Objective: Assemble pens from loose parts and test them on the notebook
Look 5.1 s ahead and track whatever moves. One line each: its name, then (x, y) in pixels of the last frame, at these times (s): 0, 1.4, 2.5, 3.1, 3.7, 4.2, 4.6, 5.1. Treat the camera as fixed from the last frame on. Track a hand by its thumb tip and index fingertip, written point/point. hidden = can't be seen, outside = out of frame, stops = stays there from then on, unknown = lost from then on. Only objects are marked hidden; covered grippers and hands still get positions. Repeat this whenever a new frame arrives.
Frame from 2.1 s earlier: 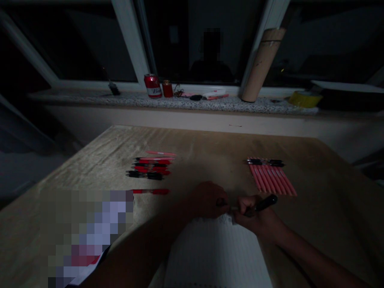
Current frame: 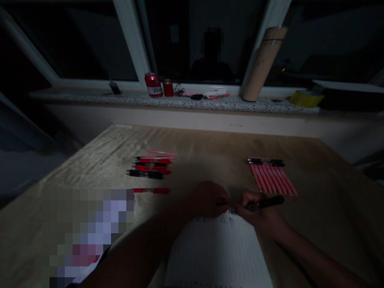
black gel pen: (259, 204) (250, 188) (250, 184) (264, 166) (266, 166) (266, 165) (266, 165) (267, 168)
left hand: (228, 208)/(224, 206) (229, 198)/(225, 199) (227, 192)/(224, 194) (242, 171)/(238, 175) (248, 166)/(247, 167) (250, 166)/(249, 167) (249, 166)/(248, 168) (237, 174)/(236, 173)
right hand: (233, 208)/(247, 215) (272, 175)/(254, 184) (283, 170)/(272, 181) (291, 165)/(291, 169) (291, 166)/(284, 169) (290, 166)/(283, 168) (289, 167)/(283, 167) (292, 161)/(287, 159)

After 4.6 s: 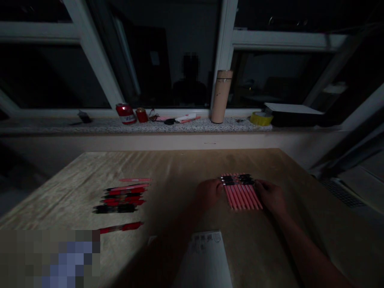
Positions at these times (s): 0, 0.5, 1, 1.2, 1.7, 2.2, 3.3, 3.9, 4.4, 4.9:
black gel pen: (116, 211) (116, 211) (116, 211) (129, 209) (160, 202) (189, 196) (201, 190) stops
left hand: (222, 186)/(223, 187) (211, 196)/(211, 195) (138, 195)/(139, 196) (137, 201)/(138, 200) (142, 205)/(145, 204) (173, 204)/(177, 203) (178, 185)/(184, 197) (174, 183)/(182, 200) stops
right hand: (257, 182)/(254, 182) (254, 179)/(252, 177) (157, 210)/(155, 213) (140, 215)/(140, 215) (151, 211)/(150, 213) (195, 195)/(197, 199) (217, 180)/(209, 189) stops

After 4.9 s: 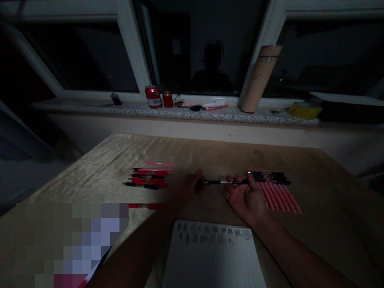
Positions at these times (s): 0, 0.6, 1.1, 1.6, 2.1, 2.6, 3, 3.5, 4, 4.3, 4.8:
black gel pen: (224, 182) (224, 182) (218, 187) (218, 187) (218, 188) (218, 187) (219, 186) (219, 186) stops
left hand: (201, 170)/(206, 186) (207, 179)/(205, 187) (211, 183)/(207, 192) (210, 179)/(206, 193) (210, 181)/(208, 190) (210, 182)/(207, 191) (210, 180)/(207, 194) (208, 177)/(202, 192) (204, 179)/(200, 182) (203, 183)/(201, 180) (199, 185)/(200, 180)
right hand: (250, 171)/(242, 182) (226, 184)/(227, 177) (218, 192)/(213, 189) (218, 192)/(214, 188) (218, 193)/(213, 189) (219, 191)/(214, 186) (218, 191)/(216, 185) (219, 190)/(217, 186) (222, 188)/(220, 183) stops

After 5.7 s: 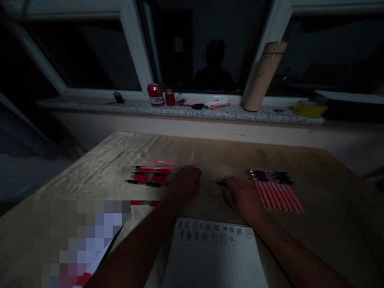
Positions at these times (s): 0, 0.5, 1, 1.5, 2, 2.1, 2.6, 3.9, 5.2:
left hand: (199, 177)/(200, 175) (208, 183)/(209, 178) (206, 184)/(207, 184) (198, 180)/(198, 179) (210, 187)/(210, 185) (210, 187)/(209, 187) (209, 188)/(209, 187) (201, 186)/(202, 183) (211, 190)/(210, 186)

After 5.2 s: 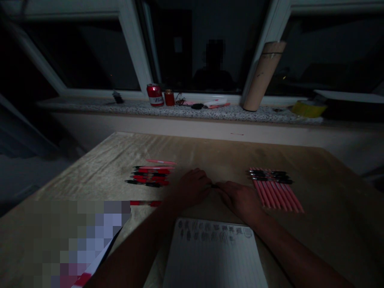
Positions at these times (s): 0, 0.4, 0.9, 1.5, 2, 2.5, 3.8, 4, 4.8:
black gel pen: (218, 186) (222, 187) (224, 181) (219, 181) (219, 185) stops
black rubber pen grip: hidden (214, 186) (210, 176) stops
left hand: (210, 190)/(210, 186) (210, 188)/(211, 185) (206, 179)/(205, 178) (207, 181)/(209, 177) (212, 187)/(210, 186) (212, 186)/(209, 190) (210, 183)/(207, 191) stops
right hand: (219, 191)/(215, 186) (219, 190)/(221, 186) (228, 184)/(228, 186) (224, 186)/(222, 182) (220, 191)/(217, 187) stops

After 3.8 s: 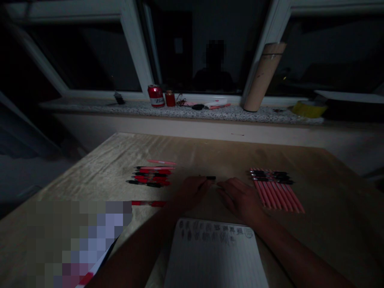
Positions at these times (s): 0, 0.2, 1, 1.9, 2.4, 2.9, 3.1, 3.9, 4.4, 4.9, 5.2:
left hand: (211, 184)/(208, 191) (211, 182)/(207, 191) (211, 183)/(206, 189) (205, 176)/(202, 188) (203, 174)/(201, 184) (203, 174)/(200, 184) (203, 174)/(200, 184) (212, 191)/(209, 189) (212, 194)/(209, 195) stops
right hand: (221, 192)/(217, 186) (221, 192)/(217, 186) (221, 192)/(218, 186) (221, 191)/(219, 185) (225, 187)/(222, 184) (228, 185)/(225, 182) (227, 186)/(224, 181) (220, 196)/(213, 187) (224, 196)/(218, 192) stops

